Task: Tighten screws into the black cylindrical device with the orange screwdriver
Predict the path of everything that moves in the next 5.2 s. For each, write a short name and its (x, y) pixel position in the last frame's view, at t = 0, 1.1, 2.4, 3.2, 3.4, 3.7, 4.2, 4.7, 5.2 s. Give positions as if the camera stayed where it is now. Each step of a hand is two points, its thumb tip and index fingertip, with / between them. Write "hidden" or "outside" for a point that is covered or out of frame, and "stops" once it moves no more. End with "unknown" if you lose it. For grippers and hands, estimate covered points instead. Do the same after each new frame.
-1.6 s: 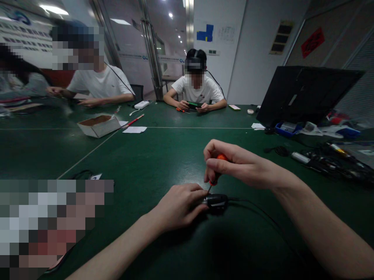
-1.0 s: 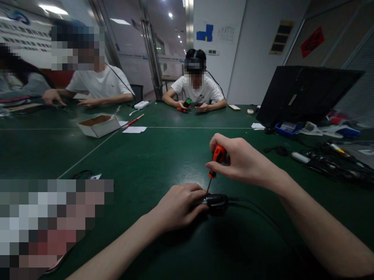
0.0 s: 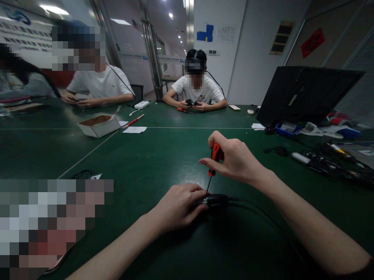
orange and black screwdriver: (214, 161) (211, 156) (212, 155) (210, 155) (209, 155) (211, 155) stops
right hand: (200, 162)/(211, 150) (205, 151)/(211, 137) (208, 145)/(214, 136) (208, 146)/(210, 136) (207, 146)/(208, 137) (207, 146)/(211, 137) (207, 146)/(208, 137) (206, 147)/(208, 137) (207, 145)/(214, 136)

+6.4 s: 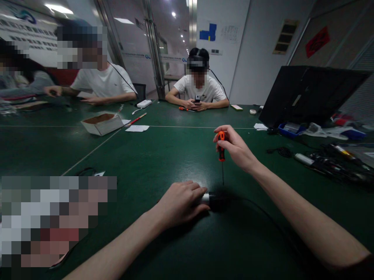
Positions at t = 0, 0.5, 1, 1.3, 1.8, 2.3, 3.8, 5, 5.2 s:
orange and black screwdriver: (221, 152) (210, 180) (210, 182) (211, 182) (211, 174) (220, 171) (321, 175) (212, 194) (218, 193)
black and silver corded cylindrical device: (206, 200) (205, 200) (204, 200) (204, 200) (205, 200) (204, 201) (312, 170) (328, 178) (328, 178)
left hand: (205, 207)/(205, 196) (205, 207)/(205, 196) (205, 207)/(202, 199) (205, 207)/(201, 199) (205, 208)/(202, 199) (202, 210)/(204, 201) (199, 192)/(203, 185) (197, 191)/(201, 194) (201, 190)/(204, 192)
right hand: (217, 143)/(215, 135) (204, 192)/(208, 192) (206, 192)/(206, 193) (208, 192)/(205, 194) (206, 183)/(207, 183) (213, 184)/(217, 182) (306, 172)/(307, 176) (205, 192)/(206, 191) (208, 191)/(205, 190)

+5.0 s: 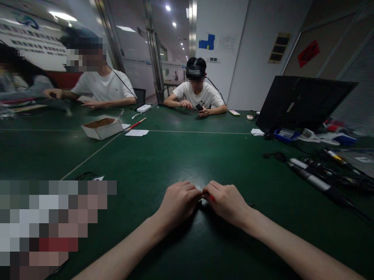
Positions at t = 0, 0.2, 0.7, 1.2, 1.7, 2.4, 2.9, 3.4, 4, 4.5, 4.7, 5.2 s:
orange and black screwdriver: (211, 198) (216, 197) (312, 185) (346, 186) (346, 189) (343, 188) (347, 188) (347, 191) (328, 186) (262, 195) (241, 203) (212, 210)
black and silver corded cylindrical device: (317, 182) (317, 182) (317, 182) (320, 182) (319, 183) (319, 183) (319, 183) (319, 182) (309, 181) (246, 189) (224, 198) (203, 208)
left hand: (196, 195)/(200, 198) (200, 194)/(203, 196) (202, 197)/(206, 195) (203, 199)/(205, 198) (203, 200)/(205, 198) (202, 200)/(205, 199) (203, 200)/(205, 199) (202, 200)/(205, 200) (203, 200)/(205, 199) (204, 198)/(209, 191) (209, 210)/(215, 188) (200, 221)/(212, 197)
right hand: (204, 196)/(204, 195) (207, 195)/(204, 194) (302, 186)/(296, 181) (336, 185)/(330, 184) (335, 188)/(328, 186) (333, 187)/(328, 185) (334, 184)/(330, 186) (333, 186)/(329, 187) (312, 184)/(314, 182) (254, 198)/(248, 190) (234, 207)/(228, 198) (207, 216)/(201, 207)

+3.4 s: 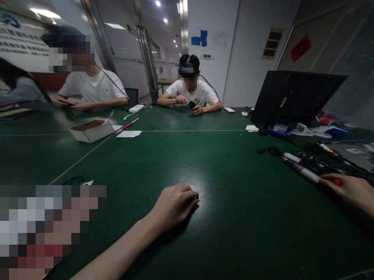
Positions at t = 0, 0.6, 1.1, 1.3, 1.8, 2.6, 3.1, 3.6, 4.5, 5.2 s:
orange and black screwdriver: (338, 183) (320, 178) (255, 191) (234, 201) (204, 210) (214, 160) (205, 175) stops
black and silver corded cylindrical device: (310, 176) (301, 175) (237, 187) (212, 198) (191, 210) (195, 204) stops
left hand: (195, 200)/(199, 199) (196, 200)/(199, 199) (197, 198)/(202, 190) (201, 210)/(208, 187) (193, 221)/(204, 197) (197, 213)/(201, 201) (196, 210)/(200, 204) (197, 212)/(200, 207) (196, 207)/(202, 211) (194, 208)/(202, 213)
right hand: (325, 178)/(321, 179) (305, 178)/(307, 176) (248, 194)/(242, 187) (228, 205)/(221, 196) (200, 216)/(194, 208) (206, 171)/(209, 152) (200, 191)/(198, 175) stops

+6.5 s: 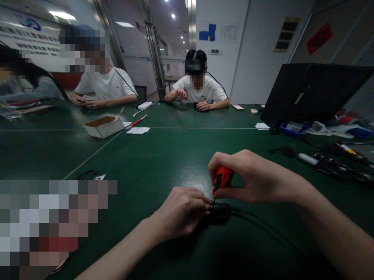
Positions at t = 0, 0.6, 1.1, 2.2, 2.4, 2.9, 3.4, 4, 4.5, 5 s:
orange and black screwdriver: (221, 180) (222, 186) (221, 191) (223, 193) (222, 197) (212, 200) (213, 189) (217, 184) (219, 184) (219, 181)
black and silver corded cylindrical device: (213, 212) (214, 212) (214, 211) (213, 211) (213, 211) (211, 214) (208, 208) (212, 206) (213, 204) (212, 202)
left hand: (205, 213)/(208, 219) (207, 212)/(207, 221) (207, 210)/(208, 217) (206, 209)/(213, 213) (207, 211)/(212, 209) (207, 210)/(207, 210) (207, 214)/(207, 215) (209, 214)/(214, 215) (207, 210)/(213, 212) (206, 209)/(215, 208)
right hand: (217, 196)/(213, 181) (220, 205)/(213, 192) (219, 208)/(216, 200) (220, 210)/(215, 204) (219, 211)/(215, 208) (208, 208)/(207, 202) (210, 196)/(206, 193) (215, 193)/(208, 187) (215, 194)/(210, 187) (218, 189)/(213, 184)

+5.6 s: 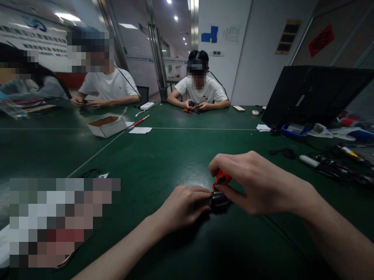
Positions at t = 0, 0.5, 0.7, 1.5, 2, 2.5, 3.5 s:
right hand: (220, 185)/(214, 179) (222, 185)/(217, 179) (216, 182)/(220, 176) (217, 186)/(226, 180) (219, 182)/(223, 180) (223, 186)/(215, 180) (221, 185)/(221, 175)

